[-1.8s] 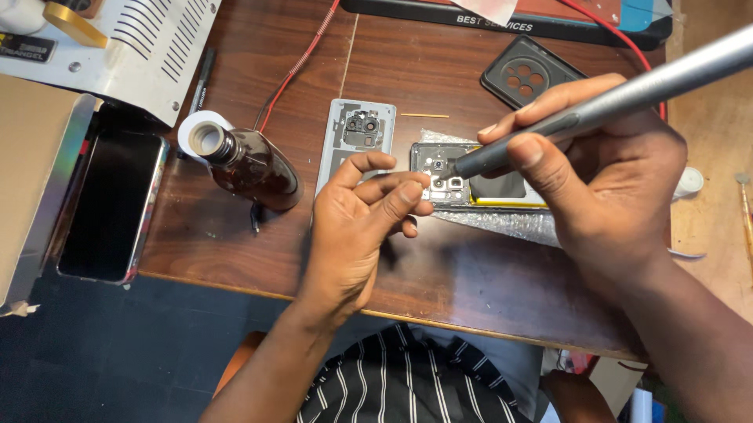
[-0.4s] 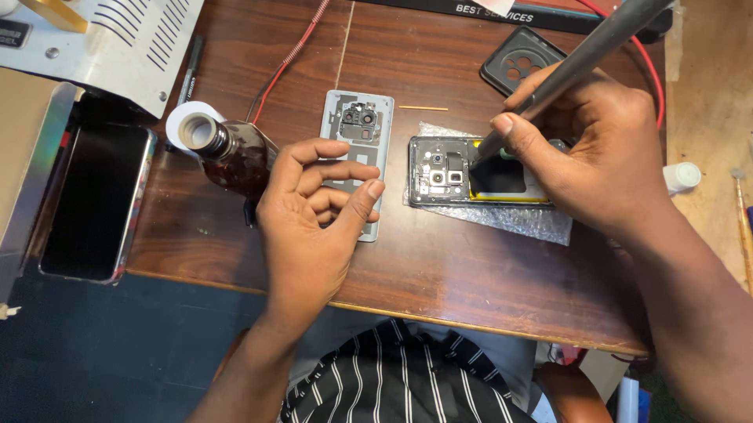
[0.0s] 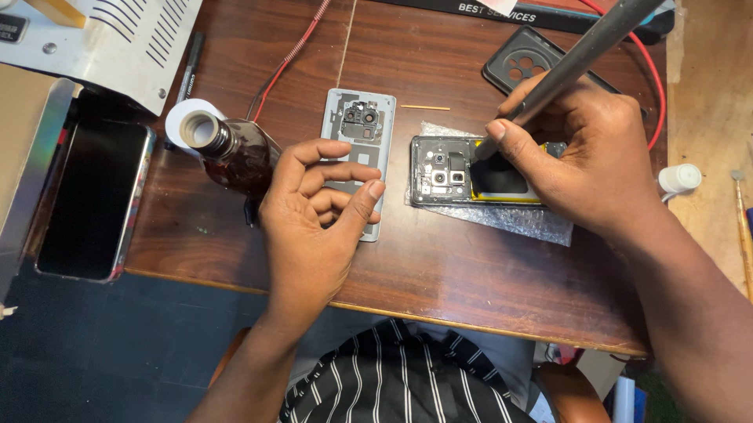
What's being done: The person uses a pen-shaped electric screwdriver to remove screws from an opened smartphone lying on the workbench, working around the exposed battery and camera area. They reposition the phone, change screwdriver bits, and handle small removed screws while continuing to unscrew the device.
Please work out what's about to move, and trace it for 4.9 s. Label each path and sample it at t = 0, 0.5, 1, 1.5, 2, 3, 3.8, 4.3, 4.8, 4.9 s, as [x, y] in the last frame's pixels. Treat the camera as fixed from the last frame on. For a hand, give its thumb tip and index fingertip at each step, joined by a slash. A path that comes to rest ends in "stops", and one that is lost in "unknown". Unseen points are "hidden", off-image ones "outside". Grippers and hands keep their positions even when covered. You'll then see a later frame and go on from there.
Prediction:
silver pen-shaped electric screwdriver: [567, 73] [567, 75] [568, 73] [569, 74] [605, 67] [623, 72] [628, 72] [608, 83] [480, 100] [464, 90]
open brown bottle: [239, 157] [239, 157] [247, 166] [202, 162] stops
left hand: [376, 186]/[344, 149] [358, 193]/[338, 181] [312, 181]/[179, 145] [269, 188]/[160, 155] [301, 169]/[305, 169] [303, 179]/[310, 176] [310, 163]/[316, 162] [311, 158]/[316, 163] [318, 156]/[315, 148] [314, 163]/[315, 149]
right hand: [497, 132]/[508, 110] [490, 142]/[500, 119] [490, 144]/[500, 122] [490, 148]/[502, 127] [507, 127]/[518, 105] [521, 118]/[537, 95] [522, 118]/[541, 95] [498, 128]/[511, 109] [411, 138]/[408, 115] [397, 132]/[395, 111]

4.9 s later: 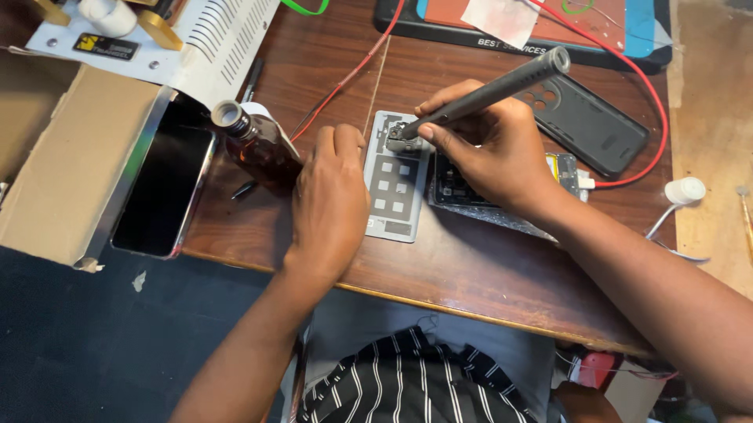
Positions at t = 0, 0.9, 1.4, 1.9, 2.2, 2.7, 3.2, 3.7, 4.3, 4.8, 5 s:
silver pen-shaped electric screwdriver: [485, 96] [464, 88] [518, 74] [579, 103] [595, 111] [601, 115] [601, 114] [621, 114] [630, 122] [619, 134] [613, 133]
left hand: [352, 160]/[354, 147] [365, 147]/[362, 135] [390, 161]/[380, 132] [435, 174]/[424, 165] [450, 182]/[438, 164] [456, 181]/[448, 171] [457, 184]/[446, 179] [463, 182]/[454, 178] [459, 188]/[441, 188] [452, 191]/[439, 187] [451, 190]/[437, 188]
right hand: [426, 131]/[425, 113] [418, 124]/[419, 107] [454, 113]/[454, 95] [514, 131]/[508, 114] [530, 136]/[524, 119] [536, 140]/[529, 123] [538, 142]/[529, 131] [550, 143]/[545, 128] [533, 156]/[535, 137] [519, 167]/[525, 148] [518, 167]/[523, 147]

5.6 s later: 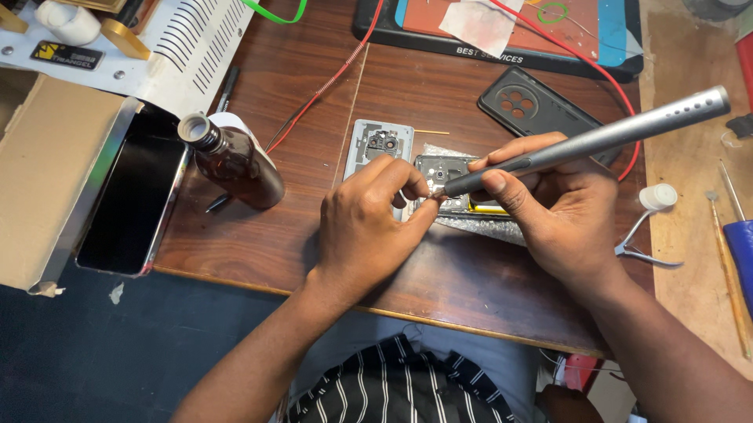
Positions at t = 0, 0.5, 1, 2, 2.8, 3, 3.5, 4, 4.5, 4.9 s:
silver pen-shaped electric screwdriver: [582, 145] [605, 105] [575, 93] [555, 90] [549, 81] [542, 82] [538, 85] stops
left hand: [434, 200]/[418, 196] [405, 199]/[383, 179] [367, 188]/[359, 183] [369, 180]/[361, 176] [368, 182]/[360, 177] [368, 181]/[360, 177] [370, 182]/[361, 180] [371, 182]/[362, 179] [370, 183]/[361, 178] [412, 190]/[404, 143]
right hand: [493, 177]/[498, 157] [512, 143]/[519, 127] [499, 125]/[504, 112] [484, 123]/[490, 113] [494, 105]/[492, 105] [494, 101]/[493, 105] [491, 104]/[488, 111] [493, 100]/[488, 110] [490, 104]/[486, 110] [490, 107]/[489, 111]

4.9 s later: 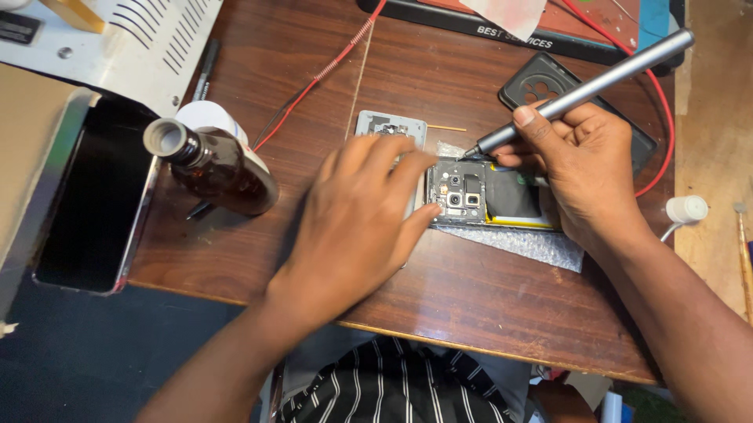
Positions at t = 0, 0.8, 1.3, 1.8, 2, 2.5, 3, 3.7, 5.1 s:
silver pen-shaped electric screwdriver: [581, 94] [586, 95] [588, 96] [592, 96] [591, 97] [589, 97] [588, 97] [585, 98] [534, 64]
left hand: [434, 215]/[426, 162] [467, 220]/[454, 152] [472, 221]/[457, 155] [469, 217]/[453, 155] [468, 213]/[451, 149] [466, 212]/[445, 153] [466, 213]/[445, 152] [463, 236]/[434, 146] [461, 237]/[436, 148]
right hand: [522, 114]/[519, 116] [525, 114]/[521, 116] [525, 116]/[521, 118] [525, 117]/[522, 118] [526, 117]/[523, 116] [525, 117]/[523, 115] [523, 117]/[522, 118] [499, 143]/[504, 124] [475, 142]/[478, 126]

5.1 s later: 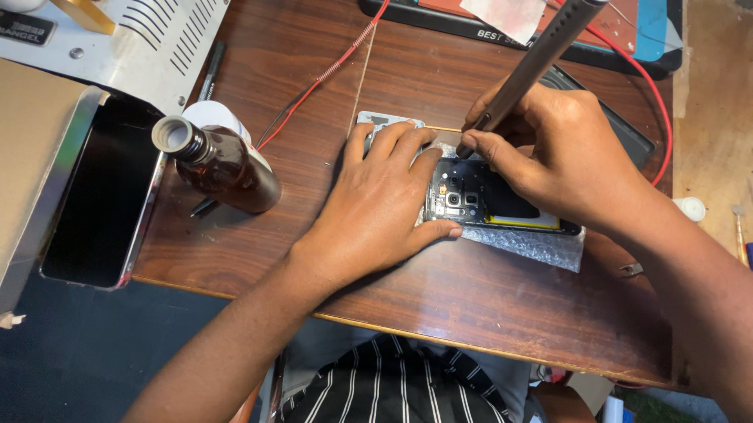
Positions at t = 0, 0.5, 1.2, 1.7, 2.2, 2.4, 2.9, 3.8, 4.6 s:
silver pen-shaped electric screwdriver: [532, 68] [524, 83] [641, 159] [643, 176] [617, 178] [648, 176] [663, 170] [616, 270] [622, 272]
left hand: [459, 237]/[436, 149] [456, 239]/[435, 154] [352, 208]/[349, 203] [342, 181]/[338, 158] [333, 172]/[322, 170] [329, 171]/[322, 177] [325, 158]/[322, 168] [455, 256]/[461, 238] [465, 270]/[462, 257]
right hand: [473, 143]/[476, 129] [474, 150]/[476, 130] [605, 159]/[616, 143] [602, 177]/[613, 161] [604, 174]/[617, 160] [618, 173]/[625, 161] [622, 170]/[627, 157] [570, 263]/[575, 258] [578, 263]/[576, 255]

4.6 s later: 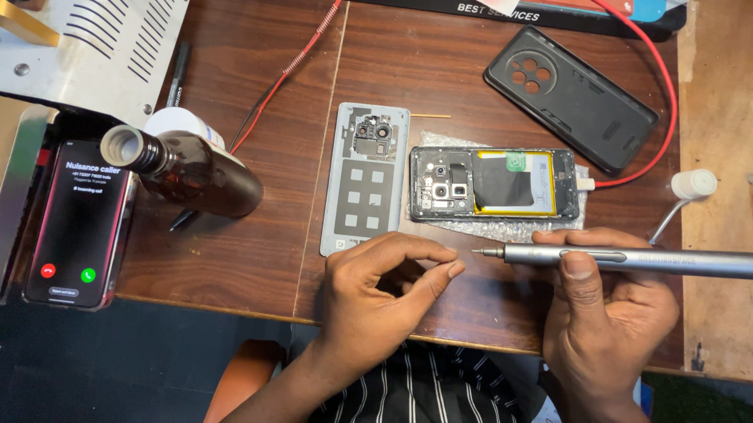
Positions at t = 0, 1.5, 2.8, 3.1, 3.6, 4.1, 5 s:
silver pen-shaped electric screwdriver: [624, 260] [568, 255] [567, 244] [592, 248] [588, 253] [591, 249] [562, 135]
left hand: [454, 268]/[450, 255] [461, 274]/[460, 252] [455, 279]/[456, 254] [453, 282]/[456, 261] [452, 285]/[455, 264] [451, 285]/[455, 264] [447, 316]/[437, 297]
right hand: [575, 253]/[574, 244] [572, 253]/[572, 248] [558, 241]/[535, 237] [555, 253]/[536, 239] [557, 256]/[534, 242] [553, 252]/[532, 241] [456, 179]/[464, 155]

